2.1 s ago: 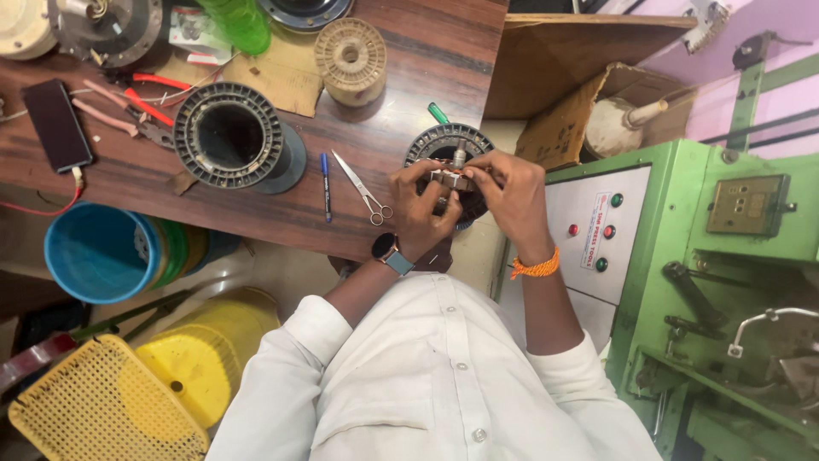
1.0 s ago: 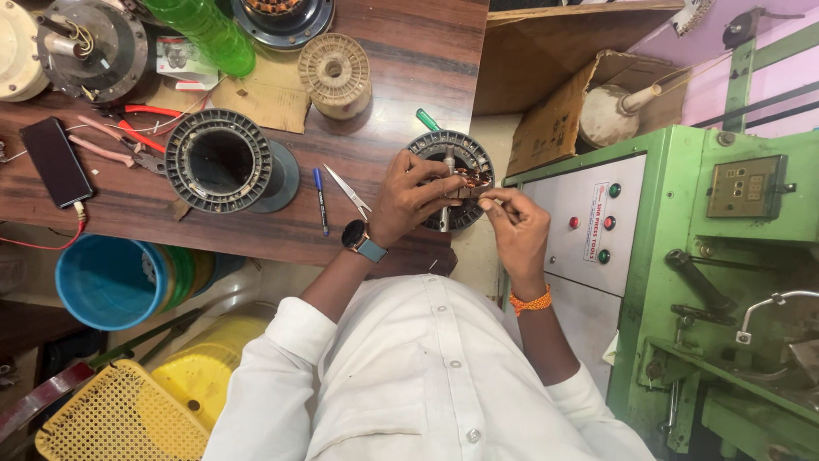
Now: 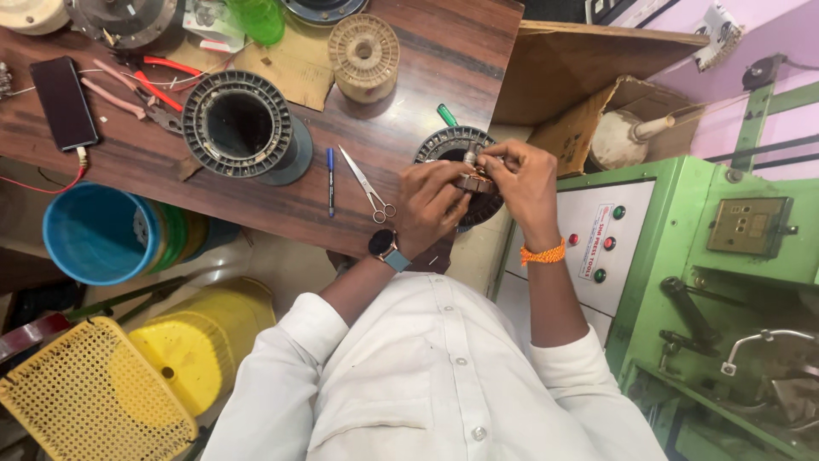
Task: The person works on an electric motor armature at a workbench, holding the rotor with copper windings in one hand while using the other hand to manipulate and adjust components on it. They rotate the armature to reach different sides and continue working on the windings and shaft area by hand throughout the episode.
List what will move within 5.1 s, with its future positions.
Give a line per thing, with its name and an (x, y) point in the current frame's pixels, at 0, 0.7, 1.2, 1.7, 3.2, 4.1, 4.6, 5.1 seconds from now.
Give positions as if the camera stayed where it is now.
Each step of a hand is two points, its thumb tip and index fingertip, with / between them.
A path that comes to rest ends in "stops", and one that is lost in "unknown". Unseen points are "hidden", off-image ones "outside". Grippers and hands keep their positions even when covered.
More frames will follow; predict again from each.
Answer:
left hand: (468, 195)/(461, 194) (470, 206)/(483, 184) (474, 212)/(465, 210) (459, 198)/(451, 196) (466, 195)/(460, 189) (469, 202)/(458, 199) stops
right hand: (484, 156)/(484, 153) (489, 210)/(493, 207) (477, 233)/(481, 226) (483, 162)/(485, 154) (498, 158)/(498, 154) (486, 217)/(488, 211) (481, 163)/(481, 159) (474, 162)/(474, 160)

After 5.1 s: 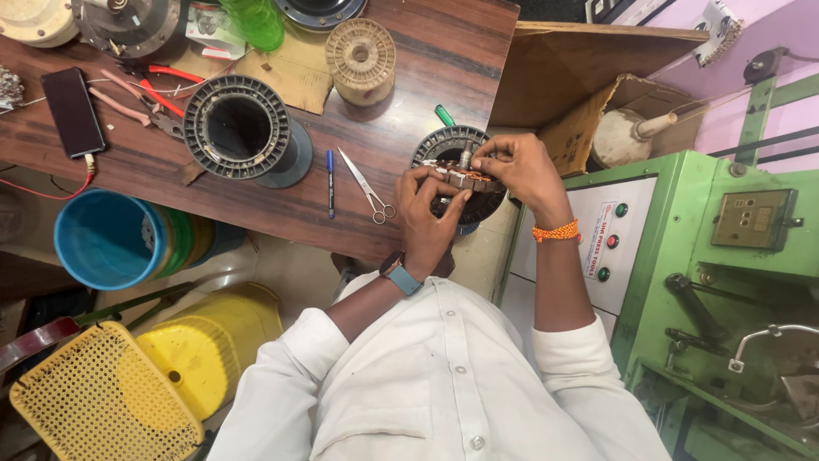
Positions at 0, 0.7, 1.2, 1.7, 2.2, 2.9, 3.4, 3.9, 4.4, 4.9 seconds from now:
left hand: (467, 194)/(452, 193) (464, 191)/(459, 169) (461, 194)/(476, 163) (458, 197)/(480, 175) (468, 220)/(476, 208) (461, 191)/(451, 193) (473, 195)/(485, 175) (467, 197)/(457, 198) (474, 195)/(466, 184) (473, 196)/(482, 176)
right hand: (471, 161)/(471, 158) (475, 160)/(476, 157) (520, 199)/(520, 191) (479, 224)/(480, 214) (469, 240)/(469, 232) (490, 149)/(491, 144) (496, 203)/(500, 196) (483, 215)/(486, 207) (487, 154)/(489, 148) (482, 209)/(484, 202)

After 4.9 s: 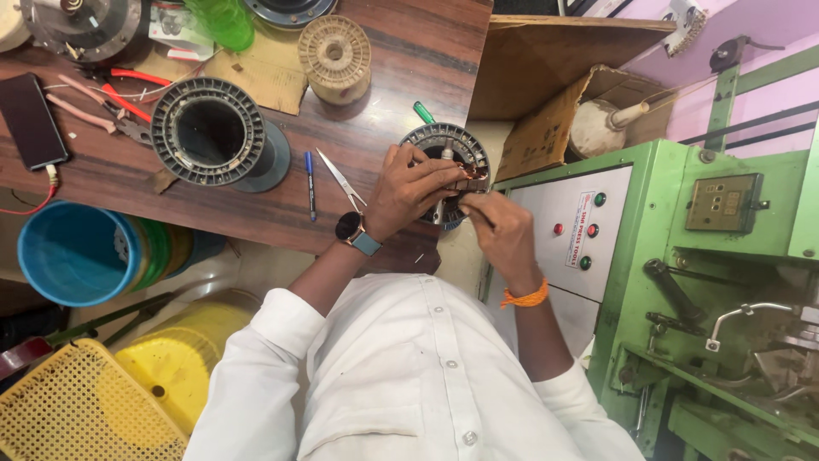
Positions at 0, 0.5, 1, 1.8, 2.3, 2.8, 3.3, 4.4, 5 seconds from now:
left hand: (456, 192)/(463, 172) (461, 211)/(458, 199) (439, 196)/(425, 188) (453, 200)/(452, 173) (456, 206)/(455, 186) (435, 216)/(456, 195) (431, 210)/(457, 187) (446, 195)/(461, 171) (445, 194)/(441, 191)
right hand: (465, 205)/(466, 199) (454, 221)/(458, 212) (460, 165)/(464, 159) (468, 165)/(467, 163) (455, 167)/(455, 164) (454, 170)/(454, 168) (451, 158)/(453, 156) (456, 213)/(458, 206) (463, 178)/(467, 173)

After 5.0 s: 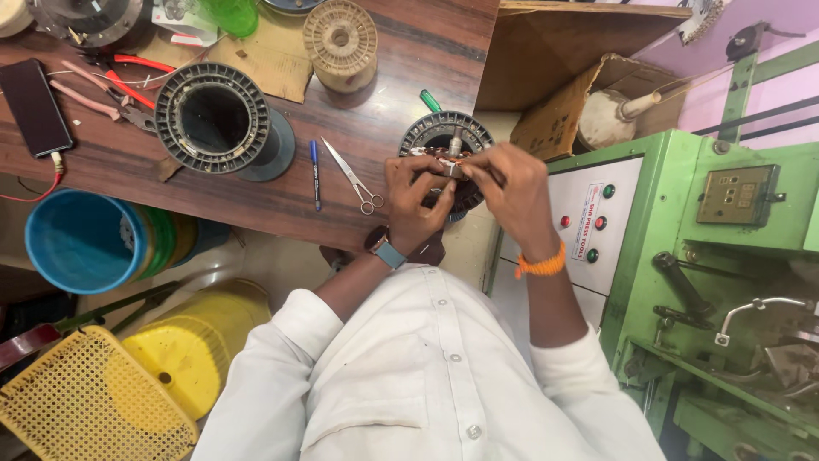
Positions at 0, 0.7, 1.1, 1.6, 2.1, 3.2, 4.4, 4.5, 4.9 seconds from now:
left hand: (452, 184)/(447, 181) (464, 184)/(474, 168) (462, 195)/(480, 189) (453, 185)/(447, 180) (460, 188)/(463, 161) (458, 193)/(450, 190) (461, 201)/(480, 185) (466, 207)/(483, 195) (457, 192)/(448, 190)
right hand: (470, 168)/(475, 162) (488, 186)/(493, 182) (471, 197)/(473, 195) (466, 162)/(470, 155) (481, 147)/(479, 145) (481, 183)/(483, 177) (480, 198)/(483, 191) (474, 204)/(480, 201) (478, 192)/(483, 184)

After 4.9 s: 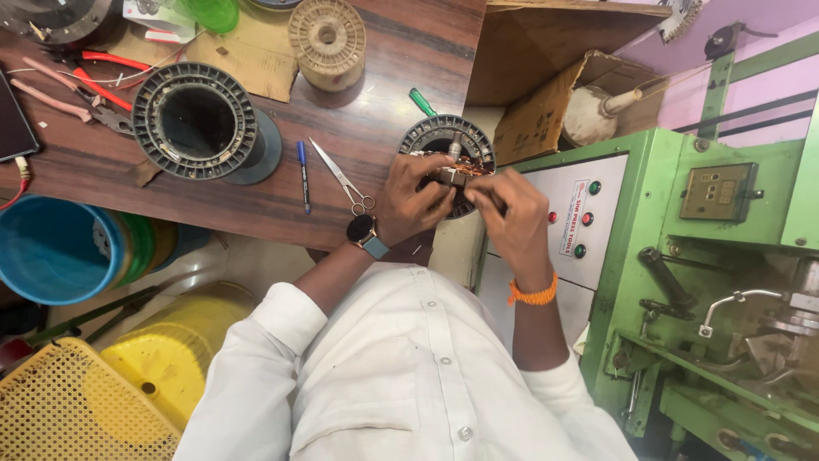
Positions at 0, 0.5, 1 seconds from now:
left hand: (450, 194)/(441, 192) (455, 187)/(446, 183) (400, 157)/(379, 127)
right hand: (472, 193)/(477, 186) (467, 148)/(470, 140) (468, 148)/(467, 150)

